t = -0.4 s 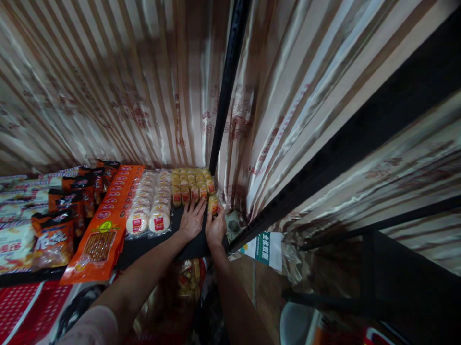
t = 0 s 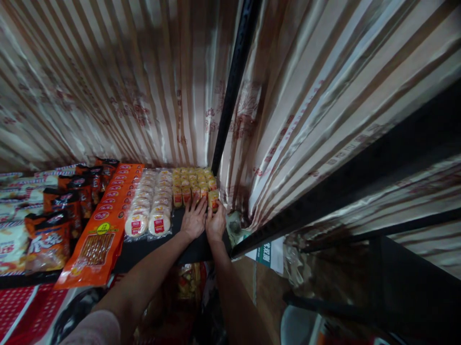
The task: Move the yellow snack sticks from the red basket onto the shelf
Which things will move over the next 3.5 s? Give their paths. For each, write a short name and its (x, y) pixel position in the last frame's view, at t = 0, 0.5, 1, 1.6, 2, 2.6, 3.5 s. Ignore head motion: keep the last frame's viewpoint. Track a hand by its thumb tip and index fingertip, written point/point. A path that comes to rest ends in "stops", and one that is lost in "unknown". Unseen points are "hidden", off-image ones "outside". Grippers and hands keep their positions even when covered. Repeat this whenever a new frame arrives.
right hand: (212, 208)/(215, 201) (212, 203)/(215, 194) (212, 204)/(214, 195) (210, 208)/(213, 196) (210, 209)/(211, 196) (209, 208)/(210, 195) (208, 218)/(205, 203)

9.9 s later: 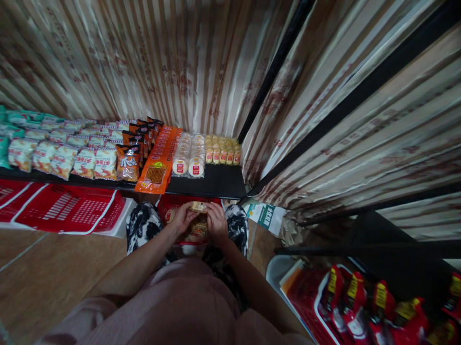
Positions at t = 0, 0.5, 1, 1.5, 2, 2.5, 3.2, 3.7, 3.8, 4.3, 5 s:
small yellow snack pack with red label: (199, 207) (204, 208) (205, 206) (207, 198) (214, 190) (217, 184) (217, 175) (216, 166) (215, 164) (213, 158) (212, 157)
left hand: (192, 205)/(193, 203) (198, 211)/(199, 205) (200, 207)/(201, 203) (200, 196)/(202, 195) (207, 190)/(207, 187) (214, 185)/(215, 182) (214, 179)/(214, 174) (215, 171)/(215, 167) (215, 170)/(215, 166) (215, 164)/(215, 160) (214, 165)/(215, 160)
right hand: (211, 215)/(202, 210) (216, 211)/(207, 204) (214, 206)/(208, 199) (215, 204)/(212, 197) (216, 199)/(217, 191) (217, 193)/(220, 186) (216, 184)/(218, 177) (215, 175)/(216, 170) (214, 173)/(215, 168) (213, 167)/(215, 161) (212, 169)/(214, 161)

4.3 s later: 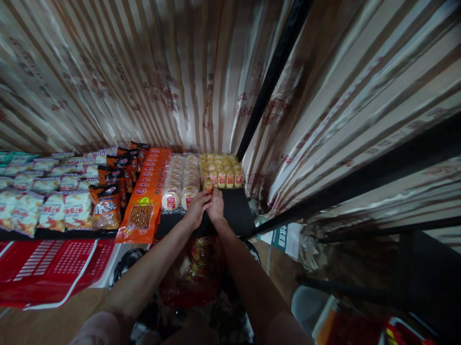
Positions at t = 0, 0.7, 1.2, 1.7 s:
right hand: (209, 197)/(211, 187) (208, 199)/(210, 189) (206, 201)/(207, 188) (208, 207)/(208, 195)

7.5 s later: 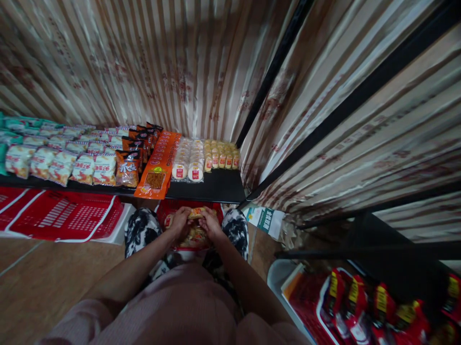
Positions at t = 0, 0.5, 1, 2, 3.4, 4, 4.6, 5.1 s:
small yellow snack pack with red label: (196, 214) (197, 213) (201, 213) (211, 196) (219, 177) (219, 171) (218, 166) (217, 165)
left hand: (190, 211)/(191, 211) (196, 203)/(193, 206) (202, 200)/(200, 205) (207, 199)/(208, 198) (215, 186)/(217, 181) (216, 181)/(217, 176) unknown
right hand: (202, 212)/(203, 207) (199, 216)/(201, 213) (201, 213)/(202, 214) (211, 202)/(211, 199) (219, 182)/(219, 179) (220, 175)/(221, 172) (220, 170)/(221, 166) (220, 170)/(222, 165)

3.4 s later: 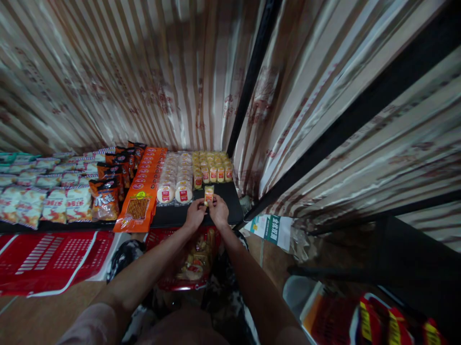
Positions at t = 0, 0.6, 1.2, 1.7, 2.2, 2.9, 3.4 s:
small yellow snack pack with red label: (209, 196) (210, 188) (208, 182) stops
right hand: (210, 201)/(211, 197) (211, 193)/(213, 188) (211, 186)/(212, 181) stops

